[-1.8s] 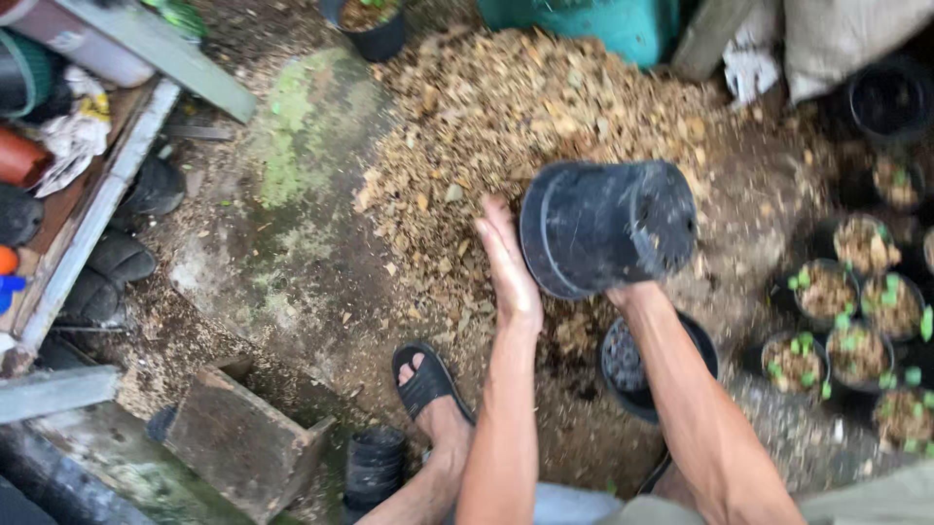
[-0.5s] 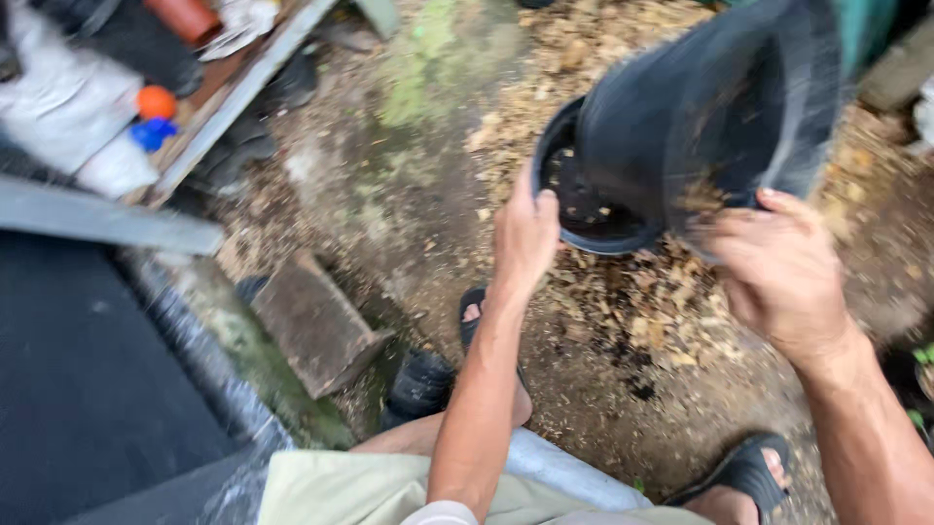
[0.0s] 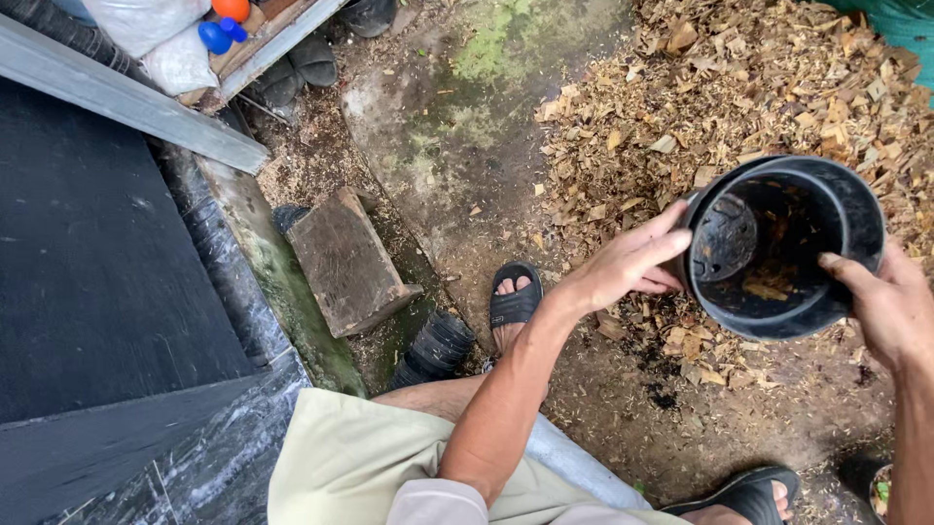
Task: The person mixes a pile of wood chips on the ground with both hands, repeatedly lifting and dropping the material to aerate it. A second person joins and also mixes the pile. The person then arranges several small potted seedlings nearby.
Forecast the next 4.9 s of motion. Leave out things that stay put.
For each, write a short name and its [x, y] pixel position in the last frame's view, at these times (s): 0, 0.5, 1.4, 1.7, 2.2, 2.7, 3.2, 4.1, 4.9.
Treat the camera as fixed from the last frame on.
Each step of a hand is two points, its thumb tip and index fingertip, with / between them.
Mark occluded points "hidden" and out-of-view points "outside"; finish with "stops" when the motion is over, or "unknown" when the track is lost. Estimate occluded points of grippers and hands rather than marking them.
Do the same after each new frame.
black plastic pot: [785, 248] [739, 271] outside outside outside outside outside hidden outside
black plastic pot: [759, 251] [744, 277] outside outside outside outside outside hidden outside
pile of wood chips and dry leaves: [730, 139] [730, 139] [730, 139] [730, 139] [730, 139] [730, 139] [730, 139] [730, 139] [703, 193]
left hand: [690, 246]/[682, 199] [645, 231]/[651, 199] [672, 272]/[675, 251] [679, 285]/[679, 266] [713, 313]/[710, 293] [709, 329]/[703, 308] [722, 361]/[710, 341] [631, 312]/[611, 301] [626, 276]/[630, 286]
right hand: [820, 257]/[829, 241] [788, 262]/[779, 242] outside outside outside outside outside [878, 300]/[871, 294] [675, 275]/[682, 258]

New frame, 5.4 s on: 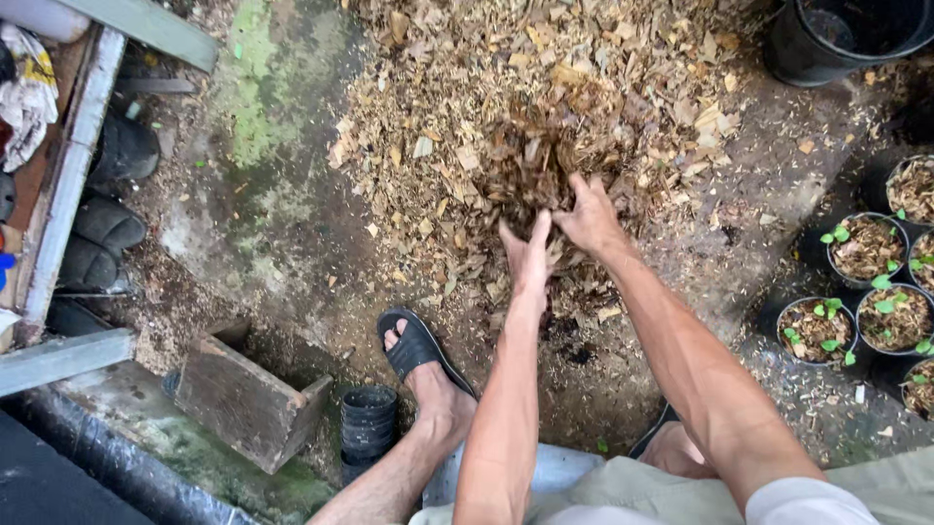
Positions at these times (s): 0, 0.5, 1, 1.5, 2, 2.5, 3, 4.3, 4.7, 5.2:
pile of wood chips and dry leaves: [533, 139] [543, 138] [543, 138] [534, 143] [537, 126] [532, 130] [504, 140] [490, 120] [524, 165] [542, 118]
left hand: [536, 208]/[496, 220] [482, 170]/[484, 186] [442, 177]/[450, 188] [521, 205]/[482, 210] [471, 150]/[511, 185] [478, 127]/[512, 147] [458, 143]/[486, 135] [445, 70]/[510, 59] [520, 85]/[527, 52] [470, 105]/[455, 99]
right hand: [558, 208]/[569, 171] [561, 144]/[554, 123] [618, 82]/[614, 89] [546, 159]/[561, 147] [525, 149]/[531, 130] [534, 152]/[547, 126] [496, 123]/[501, 118] [491, 67]/[514, 22] [547, 78]/[535, 51] [603, 78]/[609, 88]

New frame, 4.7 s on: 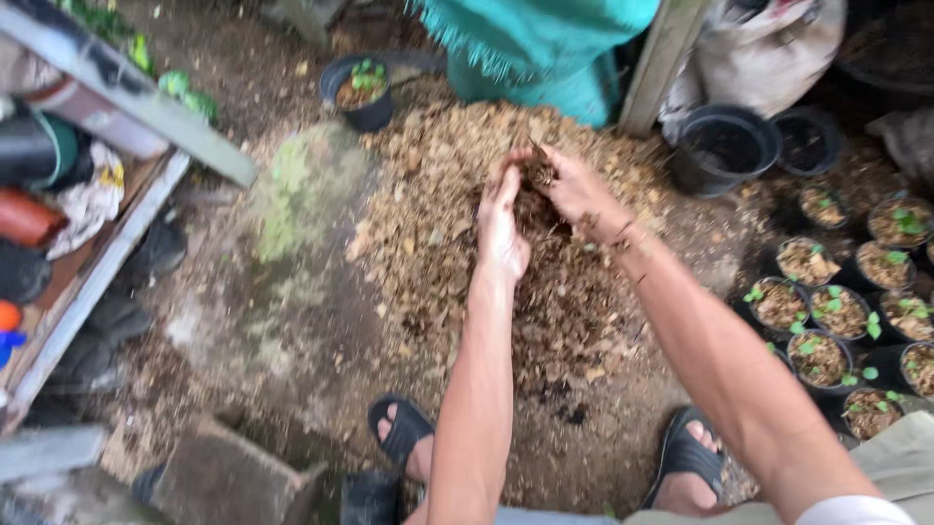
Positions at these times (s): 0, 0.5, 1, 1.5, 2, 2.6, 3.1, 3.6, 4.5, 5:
pile of wood chips and dry leaves: [511, 248] [519, 213] [506, 185] [507, 187] [494, 194] [509, 214] [518, 209] [514, 201] [518, 189] [523, 184]
left hand: [512, 174]/[513, 156] [471, 197]/[456, 199] [491, 240]/[488, 245] [457, 199]/[451, 186] [496, 213]/[487, 216] [499, 276]/[480, 288] [494, 227]/[482, 246] [493, 208]/[482, 190] [506, 174]/[512, 193] [498, 219]/[462, 232]
right hand: [529, 170]/[518, 157] [564, 174]/[569, 183] [523, 241]/[519, 242] [525, 161]/[516, 160] [491, 192]/[498, 197] [603, 240]/[600, 244] [547, 208]/[544, 204] [533, 176]/[524, 174] [530, 186]/[531, 178] [584, 170]/[606, 161]

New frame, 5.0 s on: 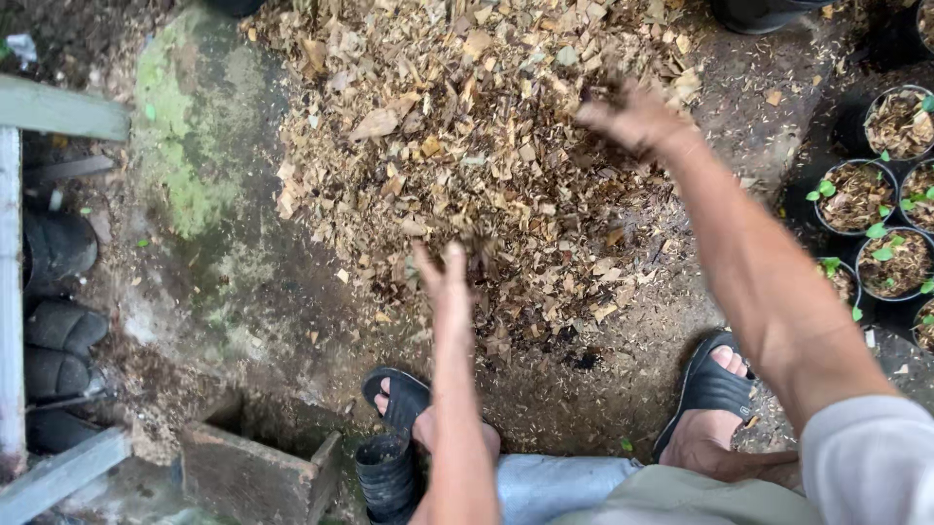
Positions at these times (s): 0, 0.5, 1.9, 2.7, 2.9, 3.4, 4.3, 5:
pile of wood chips and dry leaves: [482, 160] [462, 147] [462, 236] [467, 267] [470, 247] [455, 181] [484, 164] [465, 192]
left hand: [451, 238]/[409, 241] [403, 234]/[407, 246] [485, 274]/[464, 281] [452, 305]/[416, 285] [450, 339]/[408, 331] [483, 277]/[456, 279] [410, 179]/[363, 189] [504, 239]/[484, 205]
right hand: [572, 123]/[605, 90] [523, 85]/[553, 102] [526, 256]/[542, 229] [602, 384]/[592, 356] [586, 350]/[574, 341] [504, 266]/[538, 245] [619, 161]/[632, 159] [474, 83]/[504, 55]

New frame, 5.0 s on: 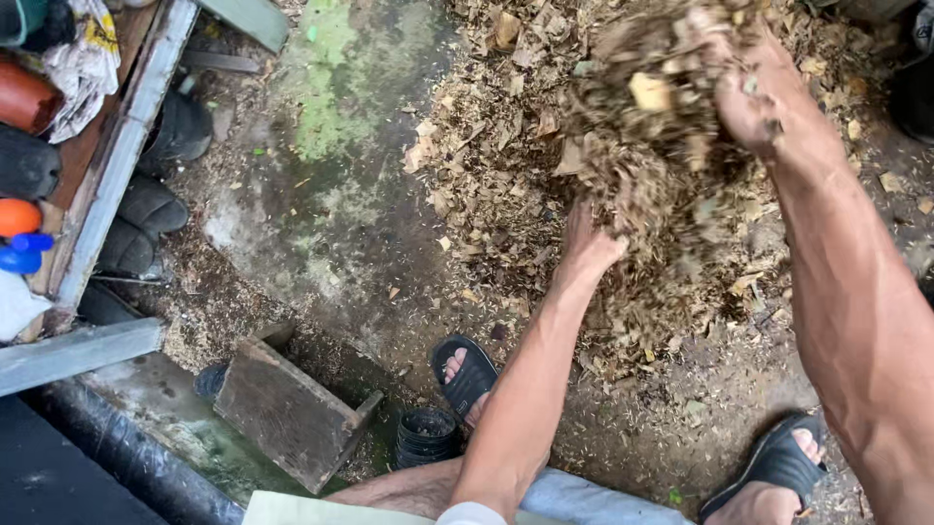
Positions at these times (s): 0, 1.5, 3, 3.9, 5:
pile of wood chips and dry leaves: [613, 160] [597, 153] [604, 117] [702, 133] [662, 190]
left hand: [626, 221]/[611, 182] [579, 240]/[532, 240] [661, 400]/[638, 401] [628, 178]/[600, 178] [657, 236]/[670, 211]
right hand: [698, 38]/[724, 18] [744, 236]/[747, 234] [880, 136]/[860, 145] [709, 156]/[673, 180] [695, 252]/[690, 225]

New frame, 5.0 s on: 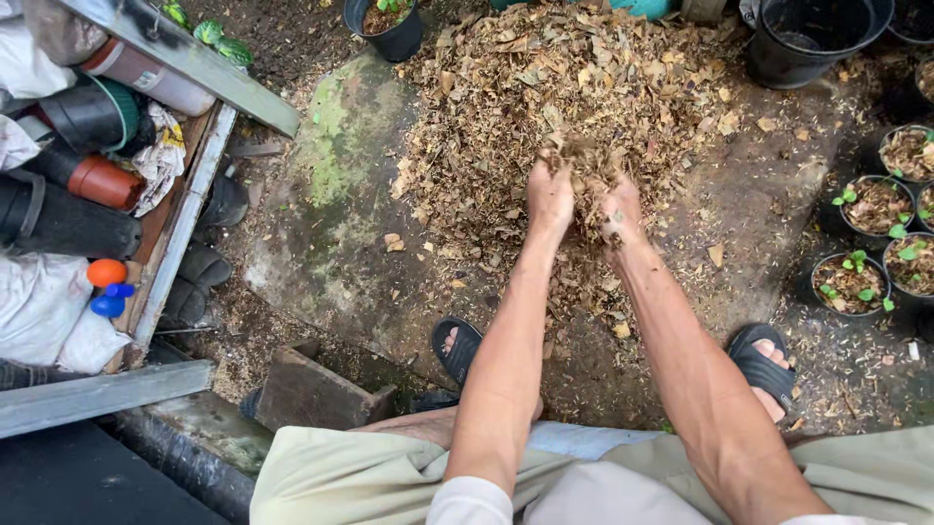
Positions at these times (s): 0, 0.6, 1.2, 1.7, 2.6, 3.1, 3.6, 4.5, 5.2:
pile of wood chips and dry leaves: [562, 139] [559, 145] [551, 153] [552, 149] [539, 186] [525, 168] [544, 170] [546, 120] [550, 102]
left hand: [565, 167]/[571, 152] [590, 183]/[577, 147] [540, 158]/[543, 175] [560, 168]/[558, 144] [471, 242]/[450, 252] [521, 191]/[522, 205] [452, 174]/[449, 177] [490, 146]/[453, 153] [499, 152]/[475, 156]
right hand: [596, 177]/[591, 163] [634, 139]/[593, 140] [583, 177]/[575, 166] [576, 184]/[565, 171] [634, 256]/[647, 249] [544, 180]/[587, 179] [565, 331]/[544, 328] [632, 92]/[657, 98] [555, 77]/[577, 87]

